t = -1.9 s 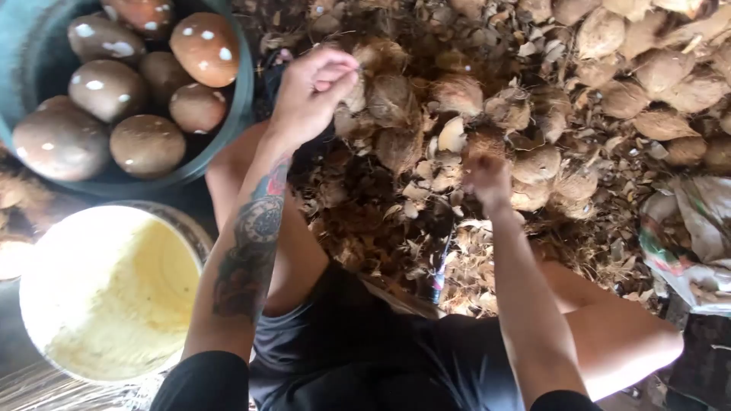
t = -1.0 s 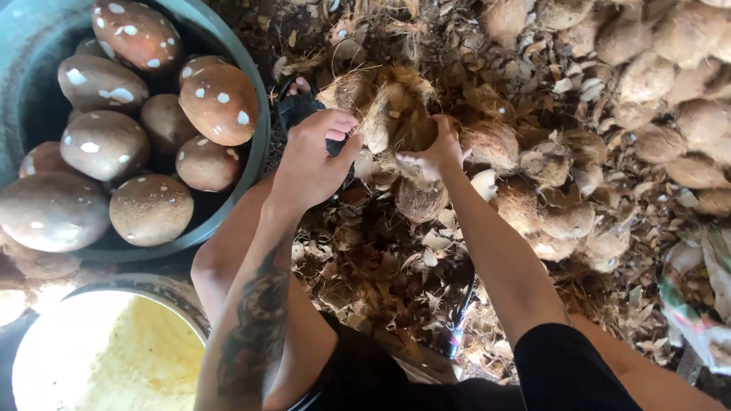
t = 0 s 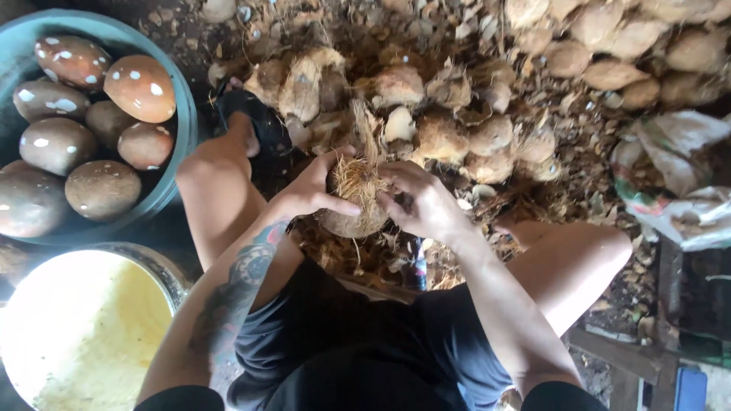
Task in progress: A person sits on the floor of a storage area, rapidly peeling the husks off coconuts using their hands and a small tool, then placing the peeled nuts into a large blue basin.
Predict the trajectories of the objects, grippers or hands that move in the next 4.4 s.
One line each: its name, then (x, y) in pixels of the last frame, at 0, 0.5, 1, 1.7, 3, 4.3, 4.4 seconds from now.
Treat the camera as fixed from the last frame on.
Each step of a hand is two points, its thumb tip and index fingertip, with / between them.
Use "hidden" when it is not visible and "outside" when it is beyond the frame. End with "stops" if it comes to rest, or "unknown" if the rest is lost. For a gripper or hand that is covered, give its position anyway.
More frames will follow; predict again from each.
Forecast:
round brown coconut: (354, 200) (373, 179) (381, 181) (389, 166) (416, 175) (400, 178) (391, 172)
left hand: (361, 217)/(363, 169) (380, 199)/(370, 155) (381, 212)/(378, 168) (384, 191)/(381, 144) (405, 208)/(421, 165) (386, 182)/(388, 153) (389, 171)/(384, 142)
right hand: (379, 196)/(378, 184) (398, 162)/(396, 163) (395, 190)/(397, 191) (389, 159)/(388, 151) (469, 144)/(456, 142) (582, 215)/(602, 186) (560, 215)/(582, 211)

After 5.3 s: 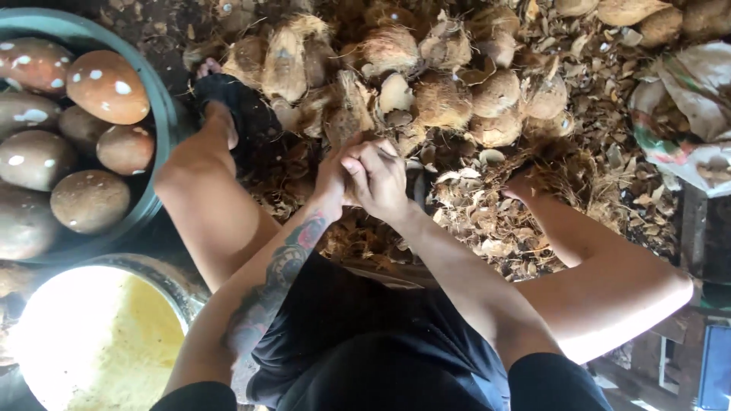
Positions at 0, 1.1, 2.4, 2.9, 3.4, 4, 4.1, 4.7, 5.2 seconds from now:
round brown coconut: (356, 174) (360, 182) (346, 172) (345, 178) (350, 181) (333, 155) (333, 153) (353, 155) (341, 176)
left hand: (362, 144)/(370, 151) (338, 154)/(362, 147) (350, 151)/(356, 151) (328, 136)/(365, 146) (333, 137)/(361, 136) (303, 132)/(324, 123) (302, 132)/(321, 125) (326, 127)/(339, 125) (328, 137)/(342, 143)
right hand: (347, 162)/(346, 160) (649, 127)/(651, 143) (329, 174)/(333, 180) (446, 92)/(401, 102) (579, 133)/(581, 128) (589, 181)/(587, 178) (597, 176)/(597, 181) (453, 148)/(447, 134) (347, 131)/(343, 155)

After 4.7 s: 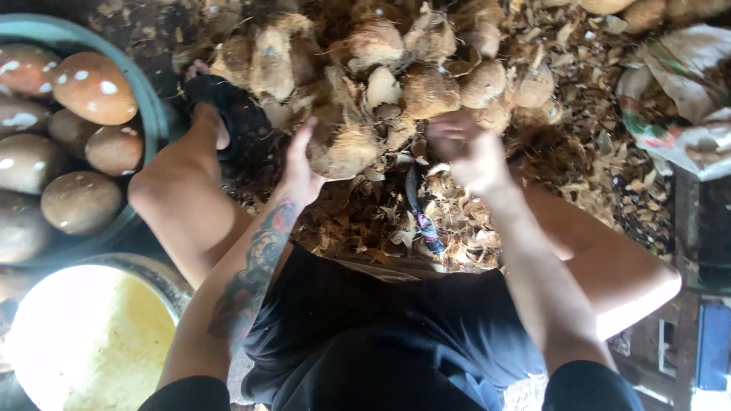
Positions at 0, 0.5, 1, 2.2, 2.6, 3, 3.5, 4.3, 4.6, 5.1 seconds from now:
round brown coconut: (343, 145) (331, 165) (351, 191) (370, 192) (364, 196) (345, 161) (348, 168) (350, 162) (356, 146) (345, 165)
wad of coconut husk fibre: hidden hidden hidden (413, 129) (555, 89) (387, 127) (463, 113) (467, 104) (357, 166) (489, 106)
left hand: (315, 116)/(328, 117) (317, 128)/(333, 136) (337, 158)/(351, 130) (382, 202)/(380, 157) (366, 216)/(370, 162) (336, 116)/(326, 132) (336, 128)/(316, 139) (314, 134)/(350, 137) (325, 134)/(356, 147) (310, 135)/(368, 151)
right hand: (441, 135)/(435, 121) (334, 117)/(332, 143) (444, 98)/(407, 135) (392, 138)/(381, 160) (531, 114)/(566, 103) (401, 159)/(383, 146) (436, 141)/(435, 140) (424, 136)/(416, 137) (349, 190)/(356, 180) (447, 133)/(449, 135)

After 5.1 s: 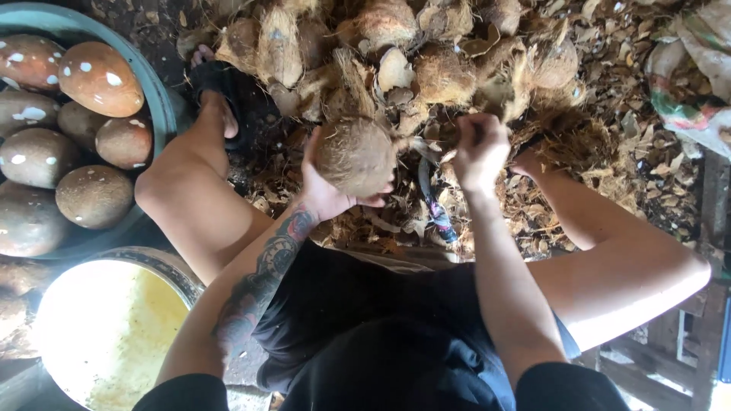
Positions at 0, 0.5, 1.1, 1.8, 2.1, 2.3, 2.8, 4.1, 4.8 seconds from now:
round brown coconut: (355, 156) (363, 163) (367, 162) (366, 170) (359, 185) (350, 183) (343, 182) (326, 152) (326, 152)
coconut with a long fibrous tuft: (349, 96) (349, 96) (349, 96) (349, 96) (349, 96) (349, 96) (349, 96) (349, 96) (360, 141)
wad of coconut husk fibre: (509, 89) (380, 162) (388, 160) (545, 101) (629, 123) (602, 147) (579, 139) hidden hidden
left hand: (318, 126)/(379, 140) (347, 133)/(367, 137) (356, 136)/(358, 130) (374, 155)/(360, 133) (375, 180)/(355, 161) (370, 172)/(342, 156) (348, 197)/(335, 166) (296, 118)/(287, 99) (315, 148)/(309, 126)
right hand: (463, 119)/(465, 121) (369, 188)/(378, 176) (359, 180)/(361, 178) (524, 138)/(553, 105) (602, 129)/(629, 111) (572, 173)/(584, 168) (580, 176)/(594, 156) (343, 97)/(350, 59) (366, 128)/(364, 119)

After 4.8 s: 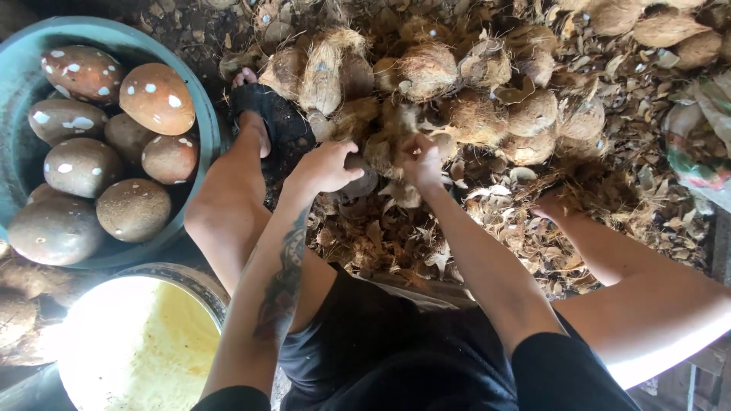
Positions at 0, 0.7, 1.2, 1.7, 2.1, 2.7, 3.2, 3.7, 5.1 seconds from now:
coconut with a long fibrous tuft: (399, 171) (471, 216) (429, 205) (440, 205) (431, 197) (423, 208) (401, 199) (368, 172) (425, 235)
pale strip of husk fibre: hidden hidden hidden (500, 132) (494, 119) (531, 139) (681, 135) (630, 207) hidden
left hand: (361, 177)/(355, 154) (428, 210)/(446, 172) (437, 203)/(420, 163) (455, 200)/(451, 199) (432, 201)/(421, 186) (421, 237)/(421, 208) (381, 208)/(388, 187) (361, 168)/(352, 157) (419, 221)/(417, 209)
right hand: (403, 158)/(402, 150) (509, 203)/(524, 197) (467, 182)/(478, 175) (488, 159)/(486, 169) (463, 163)/(460, 166) (502, 156)/(490, 156) (629, 161)/(613, 163) (604, 228)/(614, 224) (451, 202)/(455, 200)

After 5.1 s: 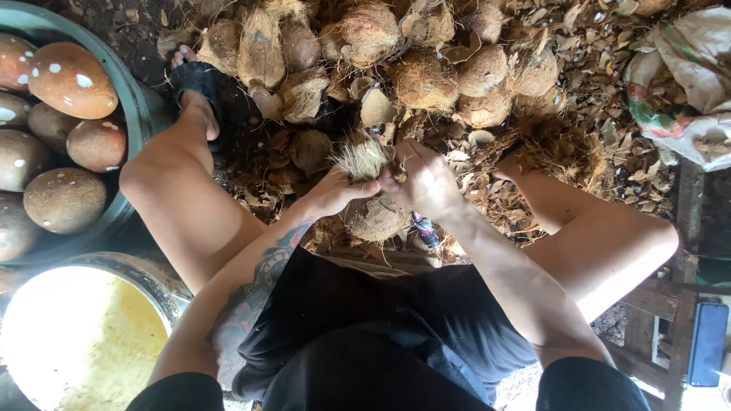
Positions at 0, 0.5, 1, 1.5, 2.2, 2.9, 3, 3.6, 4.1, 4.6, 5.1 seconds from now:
coconut with a long fibrous tuft: (375, 204) (382, 191) (370, 184) (378, 182) (386, 176) (375, 179) (376, 176) (384, 176) (379, 168) (387, 161) (400, 159)
left hand: (370, 191)/(372, 180) (380, 178)/(381, 158) (379, 175)/(377, 166) (375, 177)/(372, 176) (388, 174)/(371, 148) (390, 190)/(377, 139) (388, 191)/(372, 137) (384, 186)/(374, 132) (388, 182)/(373, 119) (401, 174)/(385, 118) (404, 139)/(404, 106)
right hand: (388, 166)/(393, 164) (403, 125)/(409, 127) (381, 150)/(391, 142) (397, 139)/(398, 141) (414, 121)/(409, 127) (383, 154)/(389, 157) (387, 147)/(393, 152) (439, 104)/(424, 128) (411, 113)/(409, 142) (446, 108)/(439, 116) (474, 118)/(466, 114)

